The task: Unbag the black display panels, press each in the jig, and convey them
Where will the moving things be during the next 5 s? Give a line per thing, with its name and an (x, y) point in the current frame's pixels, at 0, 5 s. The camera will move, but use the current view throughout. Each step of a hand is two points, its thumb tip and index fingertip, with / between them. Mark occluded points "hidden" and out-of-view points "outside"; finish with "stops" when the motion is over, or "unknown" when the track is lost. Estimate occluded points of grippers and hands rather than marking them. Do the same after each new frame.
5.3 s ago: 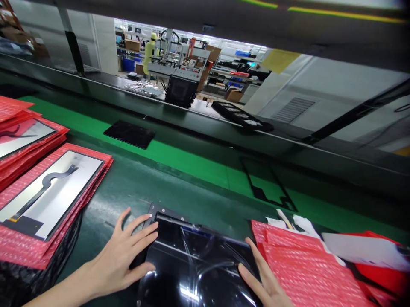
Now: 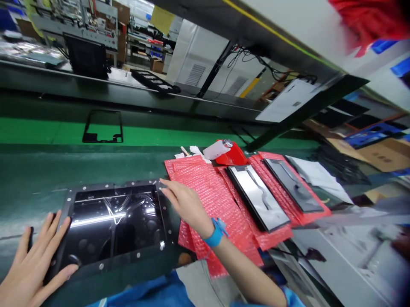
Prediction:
black display panel: (115, 225) (7, 115)
black display panel: (259, 197) (99, 212)
left hand: (75, 260)/(68, 221) (78, 235)/(78, 204)

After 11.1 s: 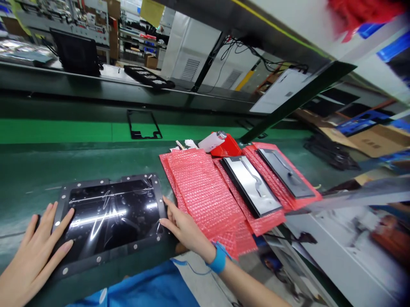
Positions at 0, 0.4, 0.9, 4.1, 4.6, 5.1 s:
black display panel: (112, 217) (122, 215) (124, 217) outside stops
black display panel: (252, 185) (252, 185) (252, 185) hidden hidden (133, 209)
left hand: (65, 243)/(71, 213) (57, 241)/(70, 211) (67, 246)/(72, 212) (59, 266)/(88, 242) (81, 258)/(93, 226) (72, 238)/(77, 211)
right hand: (162, 217)/(162, 197) (162, 215)/(164, 193) (134, 190)/(125, 177) unknown

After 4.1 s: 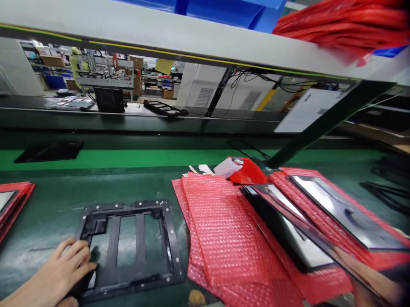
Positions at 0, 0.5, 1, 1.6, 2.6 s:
left hand: (69, 288)/(98, 267) (89, 283)/(104, 250) (85, 258)/(92, 231) (85, 252)/(92, 221) (79, 240)/(90, 217)

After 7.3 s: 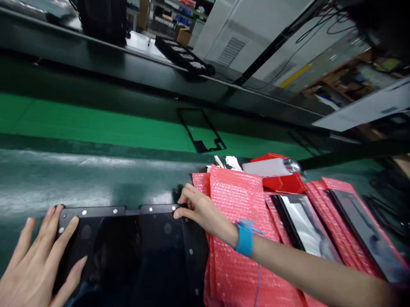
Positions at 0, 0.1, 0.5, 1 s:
black display panel: (125, 260) (125, 270) (123, 289) (121, 285)
right hand: (171, 213)/(180, 205) (173, 202)/(182, 206) (213, 272)/(201, 255) (147, 239)/(128, 225)

